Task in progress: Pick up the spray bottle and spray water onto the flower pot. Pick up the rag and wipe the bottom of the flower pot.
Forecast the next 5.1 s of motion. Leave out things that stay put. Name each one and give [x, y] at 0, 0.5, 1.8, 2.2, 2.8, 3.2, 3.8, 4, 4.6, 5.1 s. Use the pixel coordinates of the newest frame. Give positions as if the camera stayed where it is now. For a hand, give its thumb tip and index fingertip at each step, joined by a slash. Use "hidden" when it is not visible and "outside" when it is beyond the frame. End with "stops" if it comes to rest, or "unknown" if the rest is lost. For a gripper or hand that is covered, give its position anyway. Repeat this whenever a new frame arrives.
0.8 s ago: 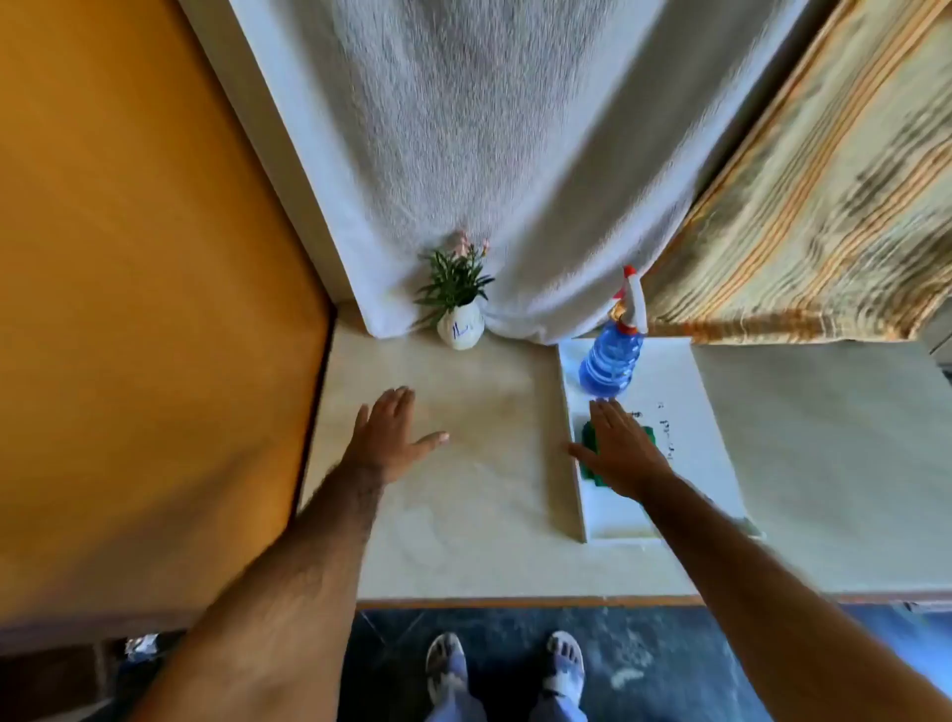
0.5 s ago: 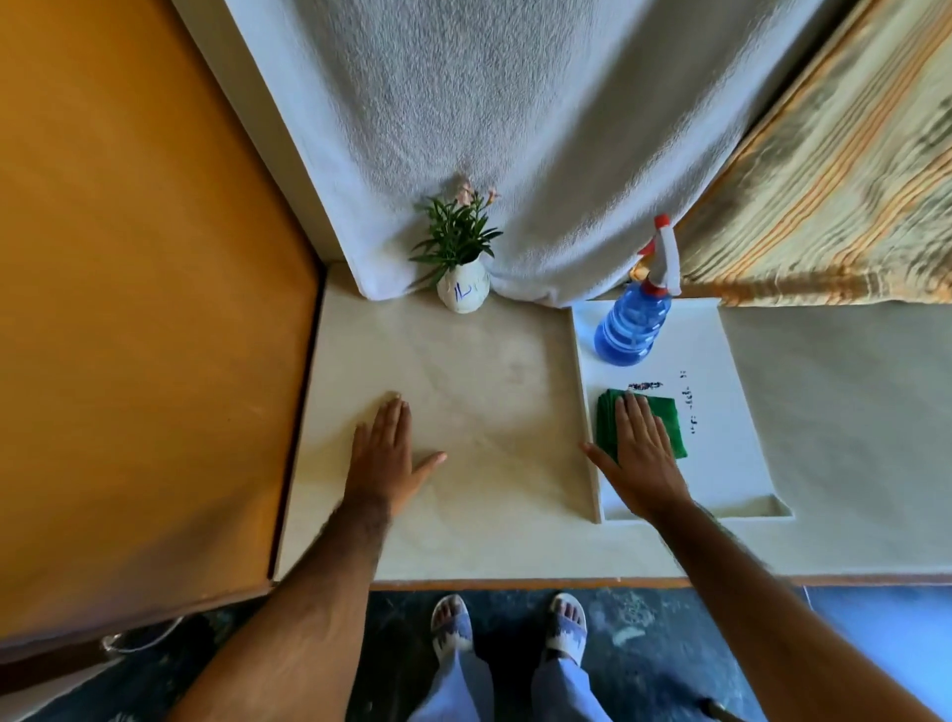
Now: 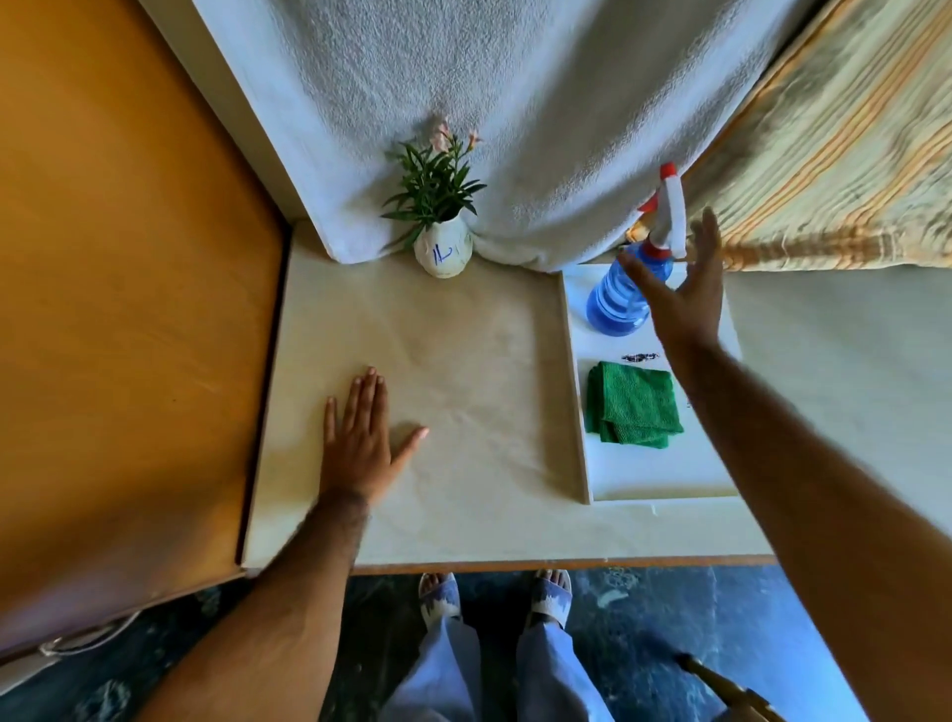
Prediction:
blue spray bottle: [631, 278] [625, 274] [500, 360] [529, 316] [626, 274] [630, 275] [638, 270] stops
green folded rag: [634, 403] [634, 403] [634, 403] [634, 403] [634, 403] [634, 403] [622, 394] [579, 360] [417, 264] [418, 286]
right hand: [621, 259]/[692, 222] [625, 230]/[627, 205] [444, 287]/[468, 300] [515, 248]/[511, 250] [647, 228]/[639, 203] [602, 257]/[645, 238] [639, 427]/[622, 383] [615, 387]/[591, 349] [441, 286]/[417, 275] [446, 306]/[418, 305]

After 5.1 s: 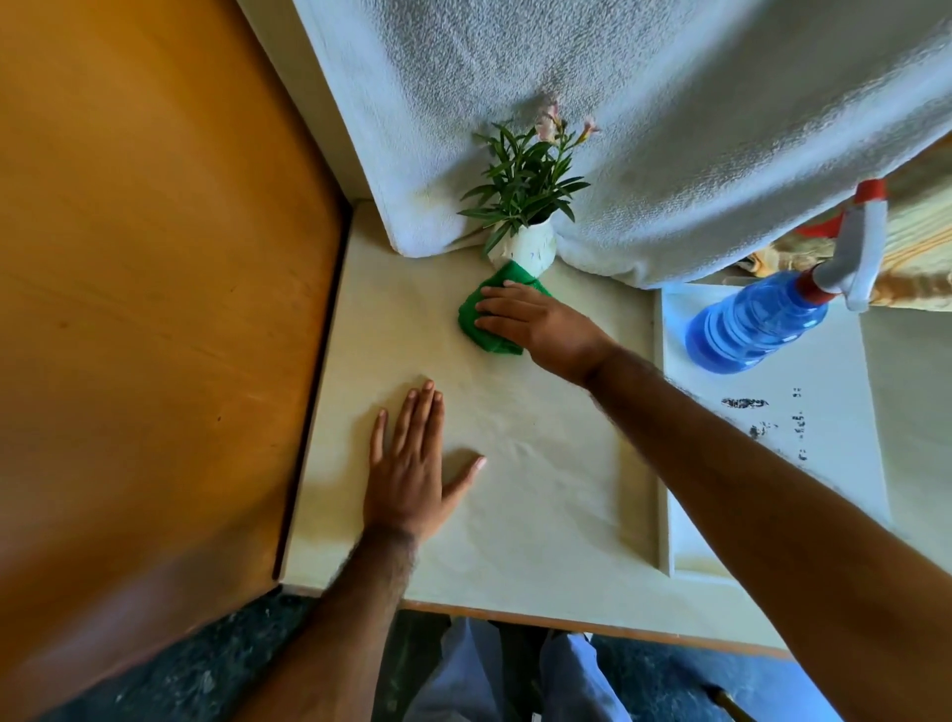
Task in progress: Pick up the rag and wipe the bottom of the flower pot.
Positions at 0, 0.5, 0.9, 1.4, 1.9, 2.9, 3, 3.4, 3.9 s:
green folded rag: [500, 308] [506, 284] [506, 304] [527, 307] [524, 280] [516, 314] [517, 318] [626, 424] [778, 566]
right hand: [522, 321]/[489, 317] [537, 297]/[493, 297] [534, 318]/[493, 310] [549, 319]/[515, 309] [549, 296]/[511, 290] [553, 323]/[506, 310] [554, 326]/[508, 305] [623, 366]/[586, 326] [701, 505]/[727, 440]

